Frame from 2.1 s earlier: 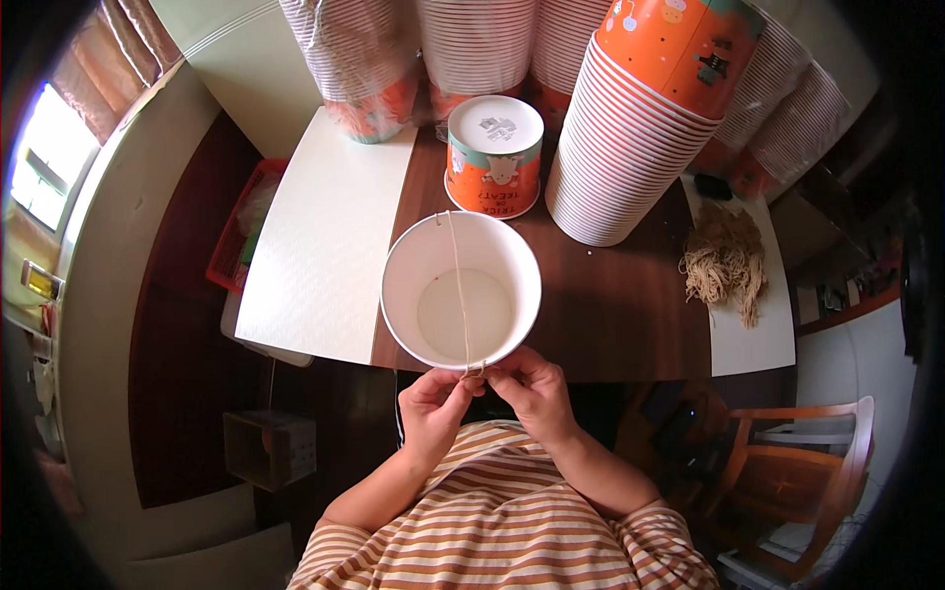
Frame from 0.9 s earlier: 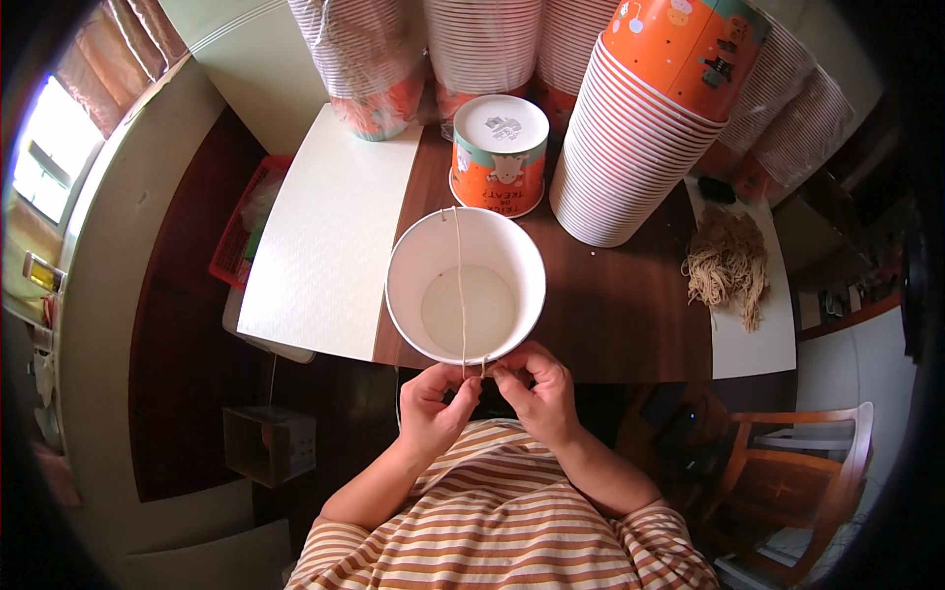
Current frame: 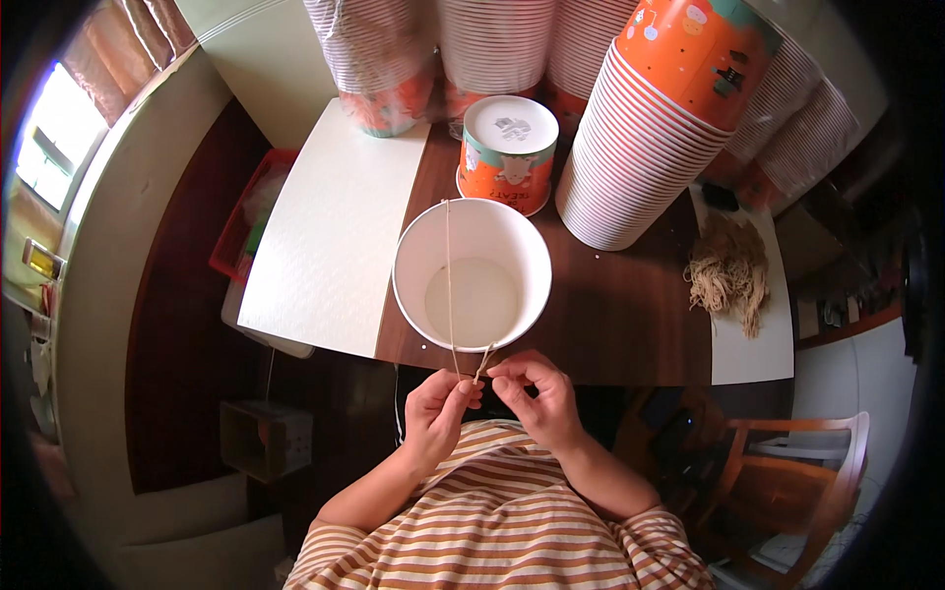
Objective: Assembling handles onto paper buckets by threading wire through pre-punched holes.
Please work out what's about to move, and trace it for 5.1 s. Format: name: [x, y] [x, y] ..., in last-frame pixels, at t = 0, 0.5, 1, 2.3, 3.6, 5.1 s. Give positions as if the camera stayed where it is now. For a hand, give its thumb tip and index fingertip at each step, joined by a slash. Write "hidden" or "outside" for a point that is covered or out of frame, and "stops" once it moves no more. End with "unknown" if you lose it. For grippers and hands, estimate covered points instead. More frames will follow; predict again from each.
orange paper bucket: [472, 276] [470, 282] [432, 300] [416, 273] [454, 280] [416, 216]
piece of tan twine: [452, 314] [455, 315] [430, 349] [402, 334] [384, 318] [418, 308]
left hand: [467, 383]/[477, 386] [474, 381]/[485, 385] [467, 385]/[477, 393] [433, 376]/[430, 376] [413, 318]/[426, 308] [372, 305]/[366, 291]
right hand: [497, 379]/[496, 372] [481, 379]/[485, 373] [504, 346]/[508, 345] [479, 233]/[486, 229] [516, 268]/[535, 250] [502, 247]/[503, 240]

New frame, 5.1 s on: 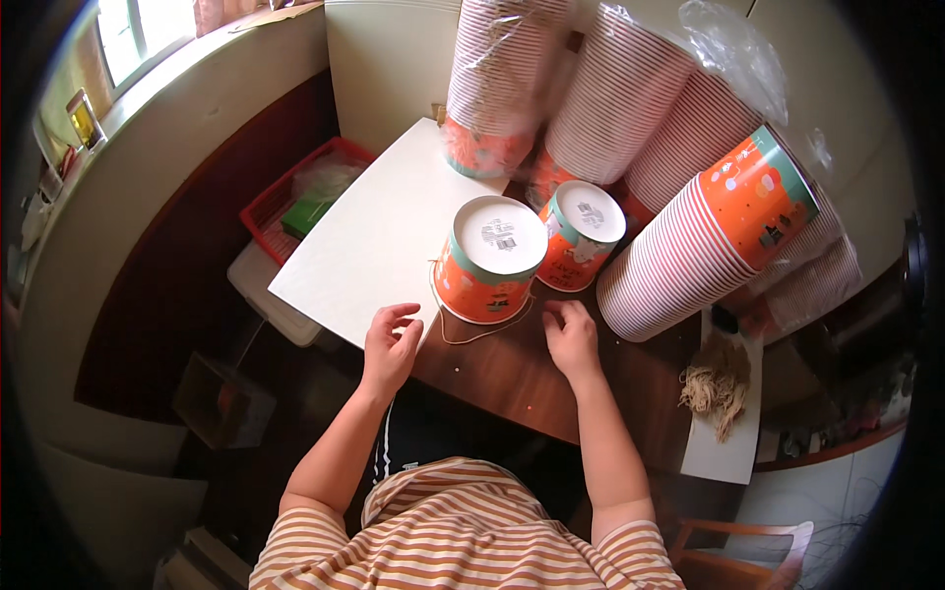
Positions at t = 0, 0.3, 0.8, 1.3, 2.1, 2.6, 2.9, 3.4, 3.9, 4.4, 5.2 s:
orange paper bucket: [489, 261] [489, 261] [489, 261] [489, 261] [489, 261] [496, 261] [494, 261] [495, 260] [499, 259] [498, 260] [483, 239]
left hand: [418, 323]/[415, 308] [436, 311]/[424, 286] [448, 320]/[436, 289] [446, 322]/[435, 294] [445, 292]/[417, 237] [476, 281]/[471, 240] [476, 283]/[471, 244] [476, 283]/[472, 243] [484, 280]/[478, 235] [484, 282]/[479, 235] [440, 314]/[432, 298]
right hand: [547, 311]/[549, 305] [522, 315]/[538, 292] [533, 325]/[546, 307] [521, 318]/[529, 295] [525, 313]/[532, 298] [525, 298]/[528, 297] [522, 291]/[525, 292] [532, 301]/[535, 298] [525, 297]/[527, 295] [524, 301]/[524, 297] [528, 302]/[549, 259]

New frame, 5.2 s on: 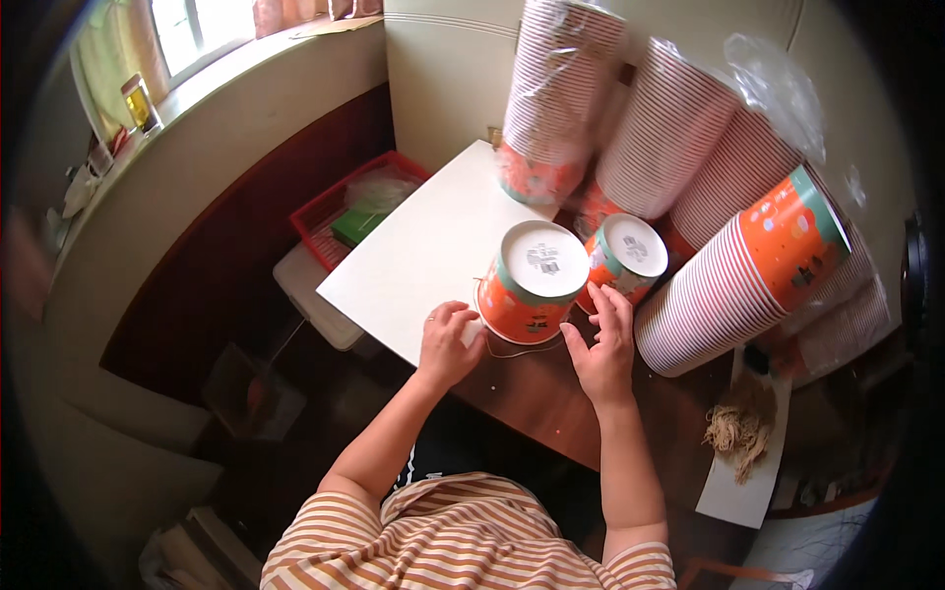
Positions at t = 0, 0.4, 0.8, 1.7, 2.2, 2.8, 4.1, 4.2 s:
orange paper bucket: [533, 283] [533, 283] [533, 283] [533, 283] [533, 283] [533, 283] [532, 261] [533, 262]
orange paper bucket: [623, 261] [623, 261] [616, 265] [611, 389] [604, 417] [631, 403] [649, 402] [649, 402]
left hand: [481, 331]/[474, 315] [480, 331]/[475, 319] [479, 333]/[474, 320] [535, 378]/[537, 352] [578, 374]/[590, 357] [588, 383]/[587, 362] [529, 278]/[506, 238] [534, 279]/[508, 240]
right hand: [567, 327]/[590, 286] [555, 287]/[563, 267] [598, 280]/[611, 261] [664, 430]/[656, 421] [681, 412]/[675, 390] [690, 402]/[684, 392] [565, 427]/[565, 407] [541, 423]/[544, 404]

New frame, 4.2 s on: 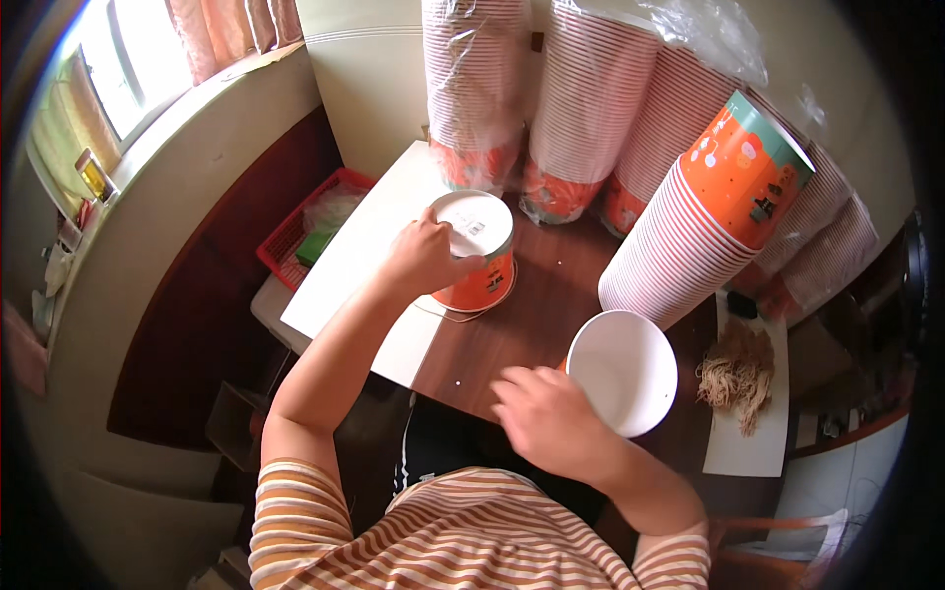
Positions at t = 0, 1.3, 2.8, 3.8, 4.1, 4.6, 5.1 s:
piece of tan twine: [462, 320] [525, 315] [494, 322] stops
piece of tan twine: hidden hidden hidden hidden hidden [760, 334] [806, 349]
left hand: [477, 269]/[447, 236] [475, 276]/[465, 260] [473, 316]/[429, 276] [506, 399]/[516, 392] [517, 402]/[525, 395] [502, 390]/[513, 384] [571, 379]/[584, 370]
right hand: [503, 414]/[504, 394] [503, 327]/[533, 313] [697, 410]/[700, 402] [737, 355]/[738, 357] [720, 354]/[727, 353] [796, 286]/[790, 288] [857, 294]/[847, 298]

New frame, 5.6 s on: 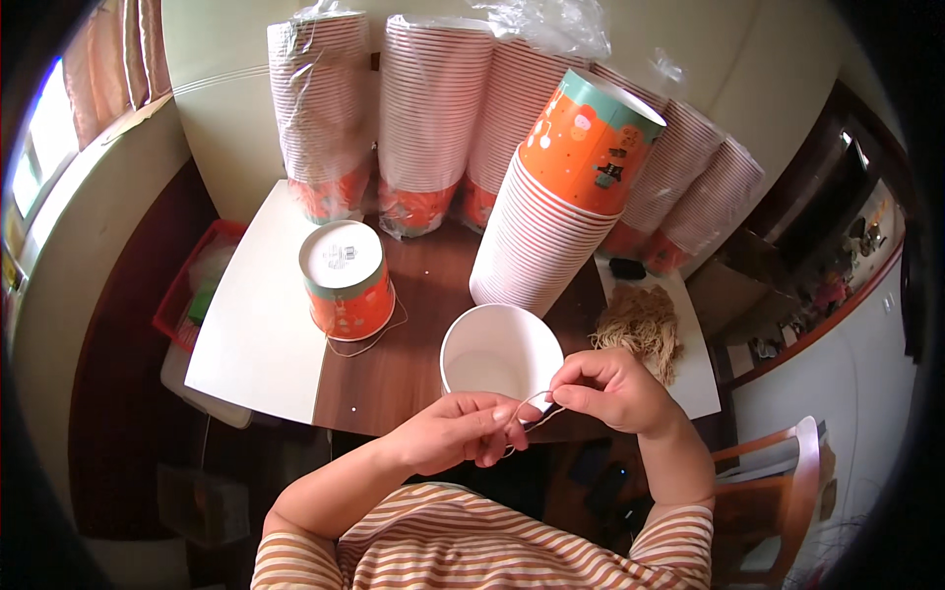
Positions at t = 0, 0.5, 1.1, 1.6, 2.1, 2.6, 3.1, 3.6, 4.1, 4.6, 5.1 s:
piece of tan twine: [537, 414] [512, 440] [495, 468] [490, 477] [487, 474] [488, 460] [521, 406] [520, 412] stops
left hand: [500, 405]/[534, 412] [501, 455]/[513, 465] [487, 464]/[488, 475] [480, 477]/[485, 481] [478, 481]/[480, 475] [476, 473]/[481, 462] [422, 362]/[426, 351] [427, 360]/[430, 350] [426, 361]/[431, 349] stops
right hand: [557, 397]/[549, 397] [523, 478]/[502, 407] [503, 466]/[504, 457] [495, 482]/[498, 469] [496, 475]/[498, 467] [499, 467]/[498, 456] [463, 356]/[464, 358] [454, 353]/[456, 355] [455, 353]/[459, 355] [453, 349]/[455, 356] [445, 352]/[450, 358]

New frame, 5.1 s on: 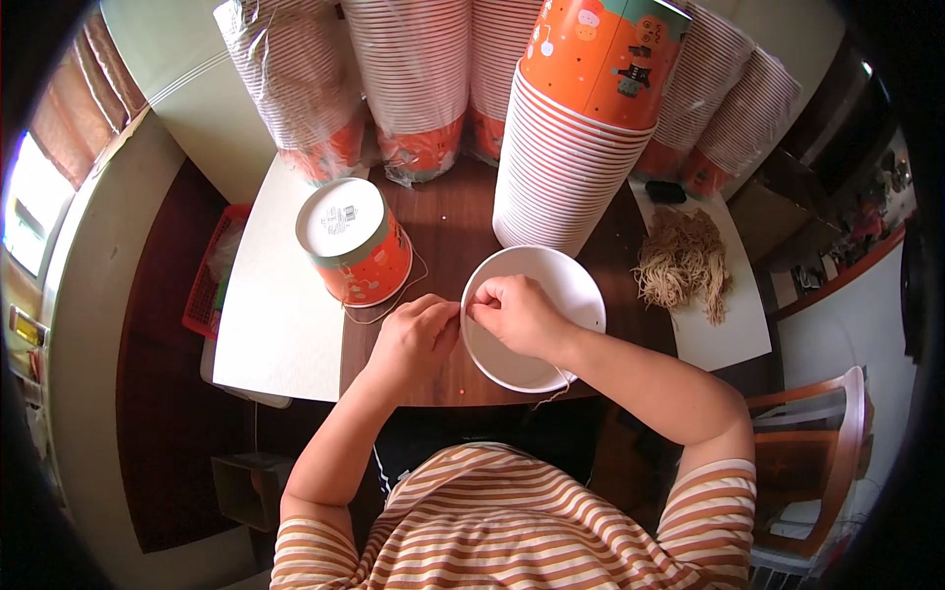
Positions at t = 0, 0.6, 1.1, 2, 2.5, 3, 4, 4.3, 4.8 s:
orange paper bucket: [532, 319] [520, 308] [502, 277] [499, 275] [490, 277] [492, 282] stops
piece of tan twine: [560, 370] [493, 348] [502, 362] [507, 363] [504, 354] [497, 357] [491, 358] stops
left hand: [453, 324]/[460, 309] [441, 366]/[444, 371] [481, 390]/[487, 393] [520, 366]/[496, 343] [504, 363]/[497, 354] [492, 366]/[498, 366] [485, 375]/[482, 367] stops
right hand: [470, 307]/[476, 312] [521, 385]/[522, 347] [497, 398]/[497, 389] [513, 389]/[516, 388] [524, 359]/[528, 356] [506, 355]/[495, 352] [499, 360]/[487, 360] stops

